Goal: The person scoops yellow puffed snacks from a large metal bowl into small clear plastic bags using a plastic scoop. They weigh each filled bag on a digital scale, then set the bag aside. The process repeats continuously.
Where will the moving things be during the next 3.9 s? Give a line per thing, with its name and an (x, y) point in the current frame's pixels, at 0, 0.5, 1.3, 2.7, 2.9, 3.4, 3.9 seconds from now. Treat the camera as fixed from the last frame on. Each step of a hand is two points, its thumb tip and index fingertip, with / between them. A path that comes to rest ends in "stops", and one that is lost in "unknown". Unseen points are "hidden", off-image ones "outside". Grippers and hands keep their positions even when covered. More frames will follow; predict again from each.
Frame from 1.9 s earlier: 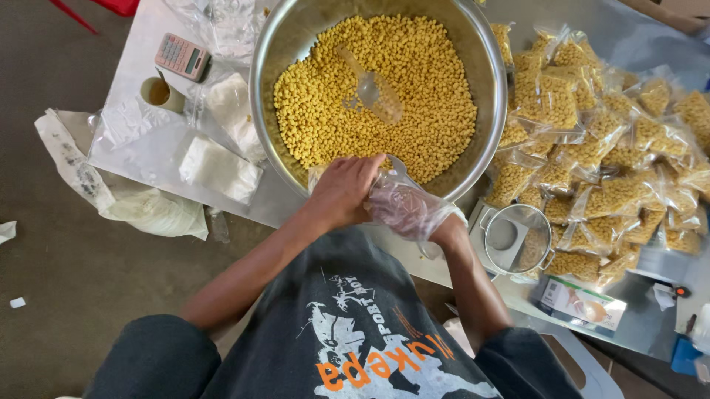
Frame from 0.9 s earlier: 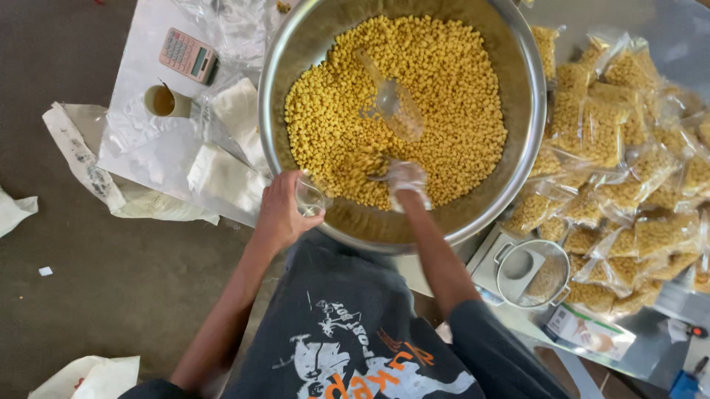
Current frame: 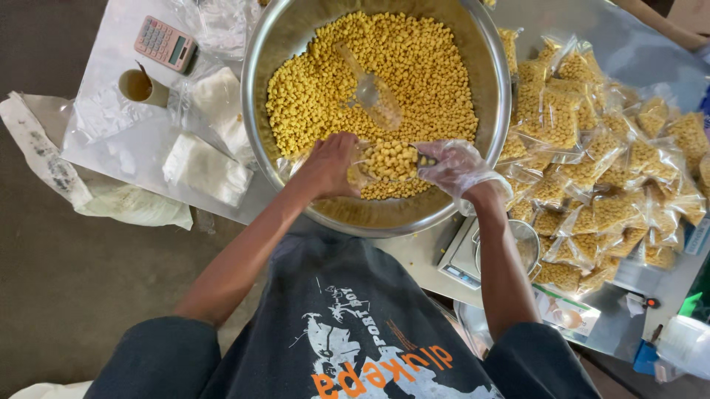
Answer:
grey plastic scoop: (397, 160) (402, 158) (394, 170) (414, 164) (417, 159) (419, 175) (413, 167)
small clear plastic bag: (353, 166) (364, 160) (307, 143) (359, 162) (361, 157) (352, 153) (363, 167)
left hand: (357, 195)/(353, 140) (379, 191)/(379, 137) (327, 160)/(292, 115) (370, 187)/(368, 138) (368, 186)/(363, 136) (365, 174)/(342, 127) (373, 192)/(370, 140)
right hand: (420, 174)/(416, 148) (445, 155)/(447, 139) (407, 169)/(414, 167) (452, 170)/(437, 151) (456, 176)/(446, 150) (443, 203)/(448, 179) (454, 186)/(444, 155)

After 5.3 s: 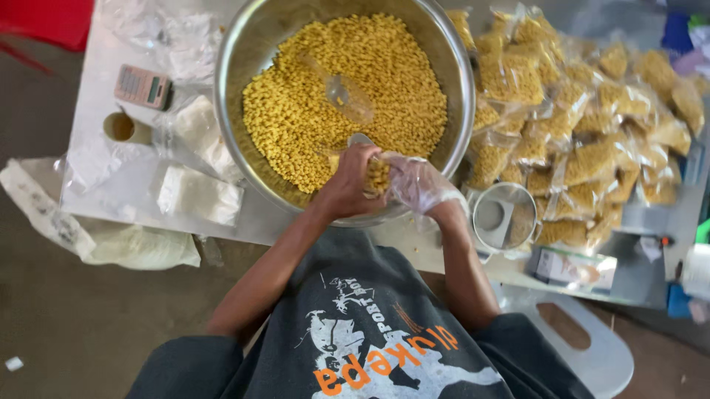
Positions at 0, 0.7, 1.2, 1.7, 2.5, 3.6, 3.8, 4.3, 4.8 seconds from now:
small clear plastic bag: (373, 174) (502, 221) (492, 219) (492, 219) (475, 179) (294, 147) (292, 143) (325, 153) (488, 208)
left hand: (387, 197)/(379, 147) (398, 203)/(399, 171) (364, 208)/(362, 195) (364, 208)/(361, 201) (384, 202)/(386, 196) (278, 146)/(272, 134) (280, 142)/(275, 132) (296, 145)/(303, 143) (366, 183)/(371, 189)
right hand: (395, 174)/(386, 160) (513, 234)/(506, 224) (492, 260)/(484, 254) (487, 254)/(488, 250) (493, 208)/(487, 201) (336, 171)/(344, 154) (334, 167)/(338, 157) (363, 162)/(363, 144) (505, 218)/(502, 217)

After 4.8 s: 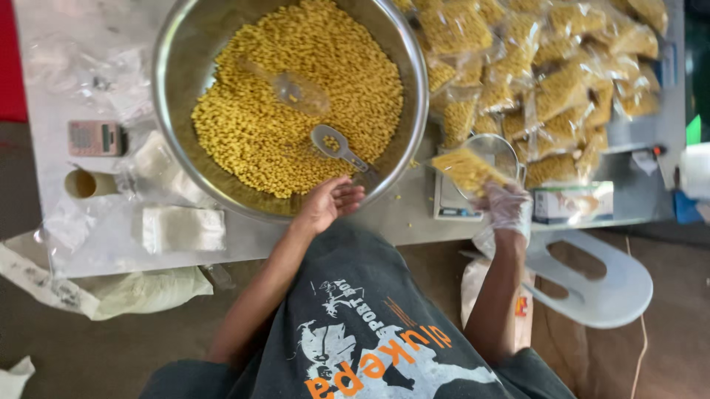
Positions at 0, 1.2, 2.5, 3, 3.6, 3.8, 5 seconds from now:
small clear plastic bag: (470, 174) (481, 179) (368, 140) (287, 160) (282, 167) (305, 177) (324, 186)
left hand: (341, 177)/(349, 181) (327, 199)/(327, 199) (325, 153)/(345, 152) (257, 157)/(265, 147) (237, 168)/(254, 161) (268, 170)/(287, 169) (310, 210)/(299, 191)
right hand: (488, 181)/(486, 180) (469, 223)/(471, 220) (421, 159)/(413, 153) (326, 191)/(328, 166) (331, 174)/(332, 137) (318, 185)/(310, 150) (328, 192)/(330, 183)

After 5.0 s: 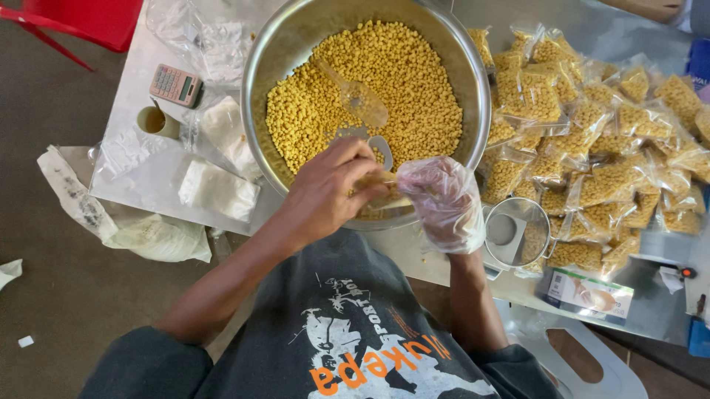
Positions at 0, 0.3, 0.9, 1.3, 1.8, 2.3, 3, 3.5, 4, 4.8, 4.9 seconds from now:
small clear plastic bag: (379, 184) (385, 193) (375, 205) (375, 194) (562, 94) hidden hidden hidden hidden hidden hidden
small clear plastic bag: hidden hidden hidden hidden hidden (217, 199) (213, 186) (236, 185) (330, 211) (348, 164) (342, 169)
small clear plastic bag: hidden hidden hidden hidden hidden hidden hidden (228, 187) (300, 193) (223, 184) (220, 181)
left hand: (381, 194)/(377, 174) (387, 201)/(384, 190) (377, 207)/(377, 201) (379, 195)/(377, 189) (256, 180)/(251, 178) (210, 200)/(196, 194) (210, 186)/(170, 200) (238, 173)/(241, 174) (300, 183)/(284, 197) (220, 164)/(204, 163) (272, 157)/(276, 159)
right hand: (399, 184)/(404, 177) (397, 196)/(400, 188) (397, 210)/(398, 202) (397, 212)/(404, 207) (545, 107)/(545, 102) (501, 177)/(499, 177) (502, 192)/(500, 191) (456, 180)/(455, 175) (324, 190)/(329, 181) (376, 176)/(374, 174) (370, 176)/(368, 177)

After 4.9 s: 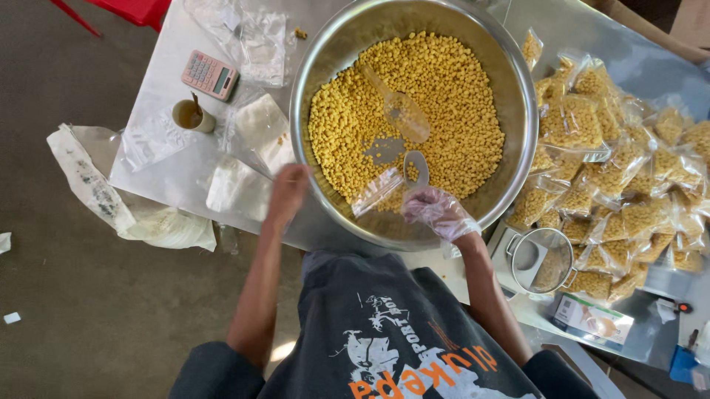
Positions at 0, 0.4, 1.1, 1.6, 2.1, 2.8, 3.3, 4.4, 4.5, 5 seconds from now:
grey plastic scoop: (416, 172) (416, 172) (416, 172) (416, 172) (416, 172) (416, 172) (416, 172) (386, 174) (397, 176) (355, 146)
small clear plastic bag: (379, 192) (398, 226) (404, 221) (403, 194) (387, 174) (368, 157) (348, 218) (318, 177) stops
left hand: (307, 171)/(308, 172) (382, 217)/(377, 224) (408, 240)/(397, 246) (430, 226)/(414, 224) (439, 225)/(423, 223) (420, 201)/(403, 160) (402, 249)/(409, 190) (334, 187)/(307, 154) (333, 186)/(306, 154) (329, 191)/(307, 153)
right hand: (410, 205)/(406, 204) (416, 212)/(416, 208) (410, 237)/(396, 233) (416, 224)/(410, 224) (405, 232)/(403, 228) (396, 249)/(410, 190) (416, 244)/(400, 230) (396, 177)/(397, 175) (409, 180)/(411, 177) (359, 144)/(359, 140)

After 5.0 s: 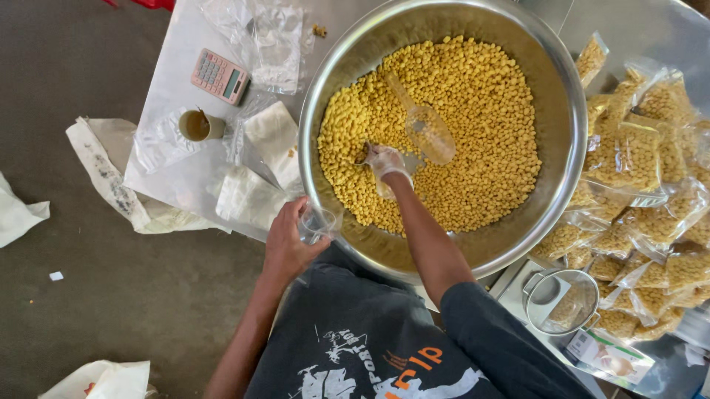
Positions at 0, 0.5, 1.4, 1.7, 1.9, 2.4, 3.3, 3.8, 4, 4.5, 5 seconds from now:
grey plastic scoop: (371, 153) (433, 192) (455, 260) (493, 236) (472, 186) (369, 177) (456, 240) (467, 223) (446, 228) stops
small clear plastic bag: (317, 222) (379, 199) (414, 207) (398, 203) (374, 201) (323, 210) (398, 199) (396, 202) (404, 219) (500, 266) (547, 297)
left hand: (328, 238)/(306, 197) (378, 219)/(370, 172) (422, 231)/(420, 180) (411, 220)/(396, 185) (386, 217)/(360, 176) (343, 219)/(302, 183) (401, 226)/(403, 171) (404, 220)/(391, 174) (412, 237)/(400, 192) (458, 283)/(487, 236) (444, 278)/(461, 246)
right hand: (372, 158)/(374, 151) (463, 196)/(464, 200) (481, 257)/(483, 247) (533, 236)/(532, 225) (498, 181)/(499, 183) (376, 174)/(375, 166) (497, 237)/(492, 225) (496, 237)/(494, 229) (470, 235)/(474, 222) (548, 295)/(539, 278) (541, 314)/(546, 308)

